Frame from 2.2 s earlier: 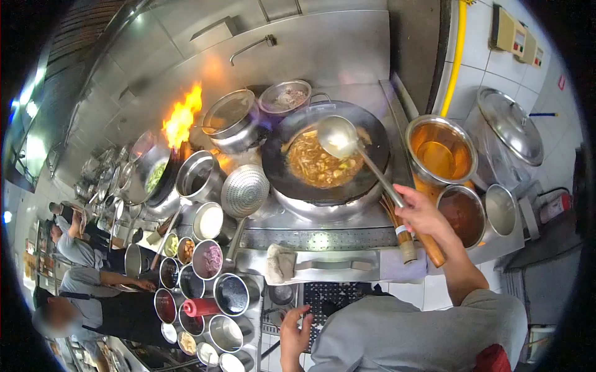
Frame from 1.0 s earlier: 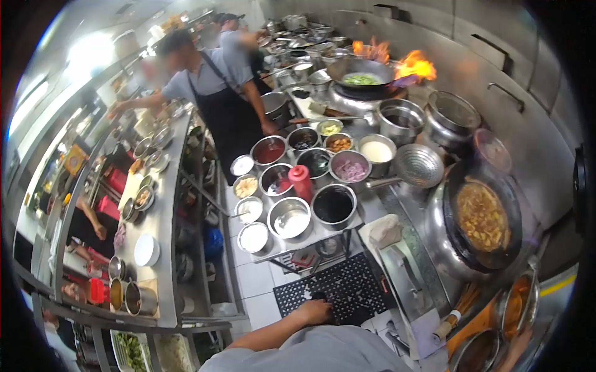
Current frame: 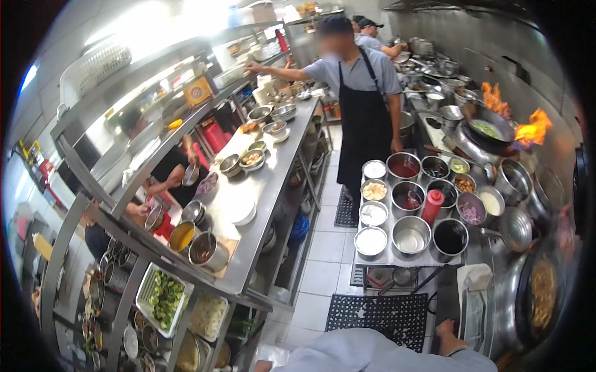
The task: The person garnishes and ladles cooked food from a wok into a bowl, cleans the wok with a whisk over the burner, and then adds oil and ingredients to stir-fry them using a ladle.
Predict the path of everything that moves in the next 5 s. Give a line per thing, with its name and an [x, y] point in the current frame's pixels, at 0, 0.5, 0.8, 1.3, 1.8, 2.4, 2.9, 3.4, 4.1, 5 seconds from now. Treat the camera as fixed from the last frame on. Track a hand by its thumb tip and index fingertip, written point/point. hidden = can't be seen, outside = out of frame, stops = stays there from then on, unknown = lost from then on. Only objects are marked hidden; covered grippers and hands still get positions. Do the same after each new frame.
bunch of green scallion pieces: hidden hidden hidden hidden hidden hidden hidden hidden [225, 55] [262, 77]
left hand: [278, 355]/[276, 356] [305, 331]/[299, 331] [255, 304]/[252, 302] [145, 159]/[138, 149] [166, 152]/[156, 144] [159, 137]/[149, 131] [156, 137]/[146, 133] unknown
right hand: [439, 330]/[450, 319] [431, 329]/[448, 323] [423, 320]/[436, 318] [341, 297]/[345, 297] [302, 249]/[307, 248] [253, 78]/[254, 74] [224, 80]/[224, 79] unknown

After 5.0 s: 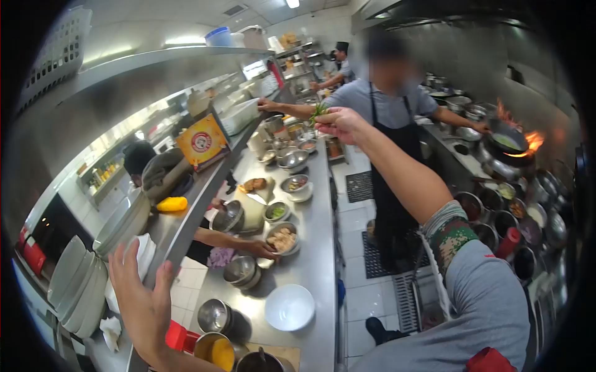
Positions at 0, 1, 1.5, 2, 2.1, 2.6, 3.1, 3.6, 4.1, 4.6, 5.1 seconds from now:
bunch of green scallion pieces: [319, 114] hidden hidden hidden [247, 77] [390, 205] [503, 301] hidden hidden hidden hidden

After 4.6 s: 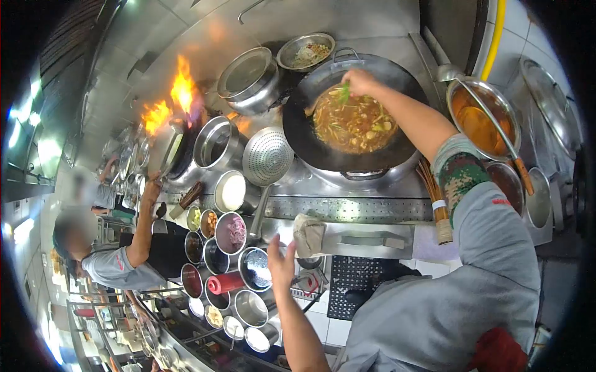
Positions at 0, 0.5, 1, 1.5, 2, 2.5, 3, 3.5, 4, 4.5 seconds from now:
off-white cloth: [308, 235] [299, 251] [307, 300] [289, 317] outside [297, 344] [315, 276] [274, 272] [304, 243] [361, 181]
bunch of green scallion pieces: [344, 93] [345, 120] stops
left hand: [294, 247]/[280, 240] [301, 251]/[297, 248] [287, 313]/[301, 287] [279, 329]/[283, 310] outside/[284, 370] [289, 344]/[295, 329] [309, 285]/[306, 266] [271, 265]/[290, 247] [286, 235]/[316, 214] [353, 160]/[370, 170]
right hand: [349, 85]/[348, 80] [359, 101]/[354, 98] [343, 75]/[336, 68] [308, 338]/[283, 319] outside [297, 363]/[280, 343] [316, 285]/[307, 275] [262, 307]/[259, 255] [314, 279]/[286, 207] [462, 258]/[447, 230]

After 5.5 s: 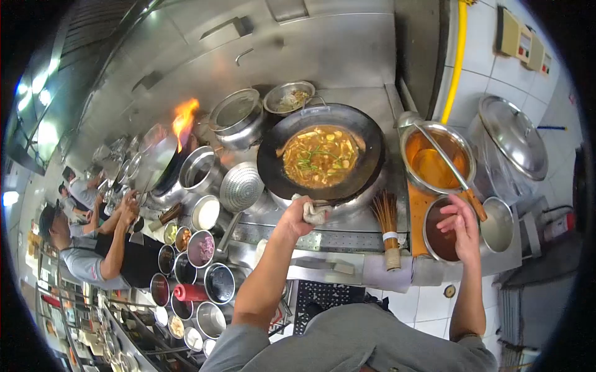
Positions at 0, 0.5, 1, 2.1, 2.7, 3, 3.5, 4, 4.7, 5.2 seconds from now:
metal ladle with wooden handle: [441, 155] [431, 147] [322, 157] outside outside outside outside outside outside outside
black wok: [320, 154] [294, 195] [196, 356] outside outside outside stops
off-white cloth: [311, 212] [285, 282] outside outside outside outside outside stops
left hand: [313, 197]/[322, 196] [286, 277]/[292, 272] outside outside outside outside outside stops
right hand: [459, 213]/[453, 194] [453, 179]/[456, 164] [343, 200]/[351, 206] outside outside outside outside outside outside outside

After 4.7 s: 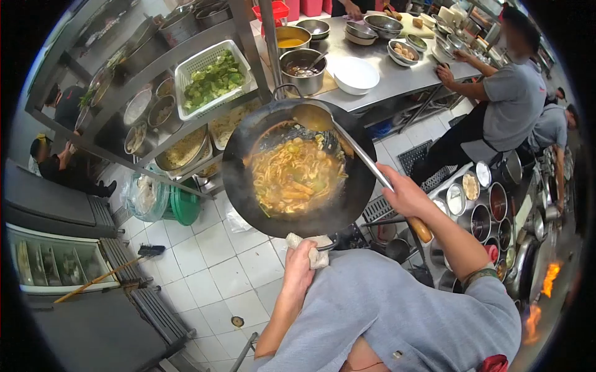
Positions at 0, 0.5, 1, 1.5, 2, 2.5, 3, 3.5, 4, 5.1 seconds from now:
metal ladle with wooden handle: [363, 158] [350, 202] [399, 167] [413, 153] [444, 96] [426, 61] [403, 84] [410, 92] [393, 195] [428, 105]
black wok: [299, 168] [300, 166] [324, 158] [339, 149] [347, 143] [345, 145] [338, 153] [336, 154] [334, 155] [346, 145]
off-white cloth: [312, 250] [309, 250] [326, 239] [343, 228] [352, 223] [351, 230] [351, 238] [344, 238] [350, 230] [347, 224]
left hand: [313, 242]/[316, 241] [313, 242]/[316, 241] [328, 231]/[332, 227] [345, 220]/[349, 215] [353, 216]/[356, 211] [350, 223]/[350, 217] [349, 233]/[348, 228] [342, 232]/[343, 228] [355, 221]/[353, 213] [346, 213]/[352, 210]
right hand: [386, 193]/[379, 169] [398, 226]/[381, 217] [434, 188]/[420, 178] [436, 164]/[430, 160] [462, 104]/[466, 107] [443, 72]/[437, 69] [414, 105]/[409, 94] [427, 126]/[421, 111] [413, 216]/[404, 205] [451, 120]/[446, 117]

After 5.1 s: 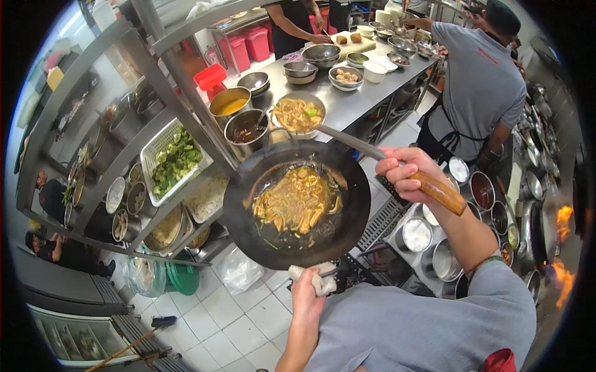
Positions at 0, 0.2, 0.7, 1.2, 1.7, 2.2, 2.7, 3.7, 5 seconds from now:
metal ladle with wooden handle: [359, 146] [352, 119] [342, 122] [339, 175] [352, 202] [333, 246] [356, 188] [349, 118] [249, 339]
black wok: [297, 205] [297, 203] [298, 203] [295, 208] [291, 215] [289, 219] [295, 212] [302, 201] [223, 338]
off-white cloth: [317, 278] [314, 281] [317, 284] [315, 284] [313, 285] [301, 290] [313, 284] [319, 282] outside
left hand: [312, 270]/[319, 264] [310, 274]/[315, 268] [314, 277]/[315, 270] [312, 276]/[315, 272] [315, 276]/[315, 268] [301, 280]/[303, 273] [309, 276]/[310, 268] [315, 275]/[318, 270] outside
right hand: [388, 152]/[382, 151] [368, 130]/[361, 126] [361, 147]/[355, 130] [372, 201]/[360, 182] [376, 231]/[368, 212] [370, 268]/[356, 256] [384, 195]/[378, 190] [368, 147]/[362, 130] [287, 341]/[274, 336]

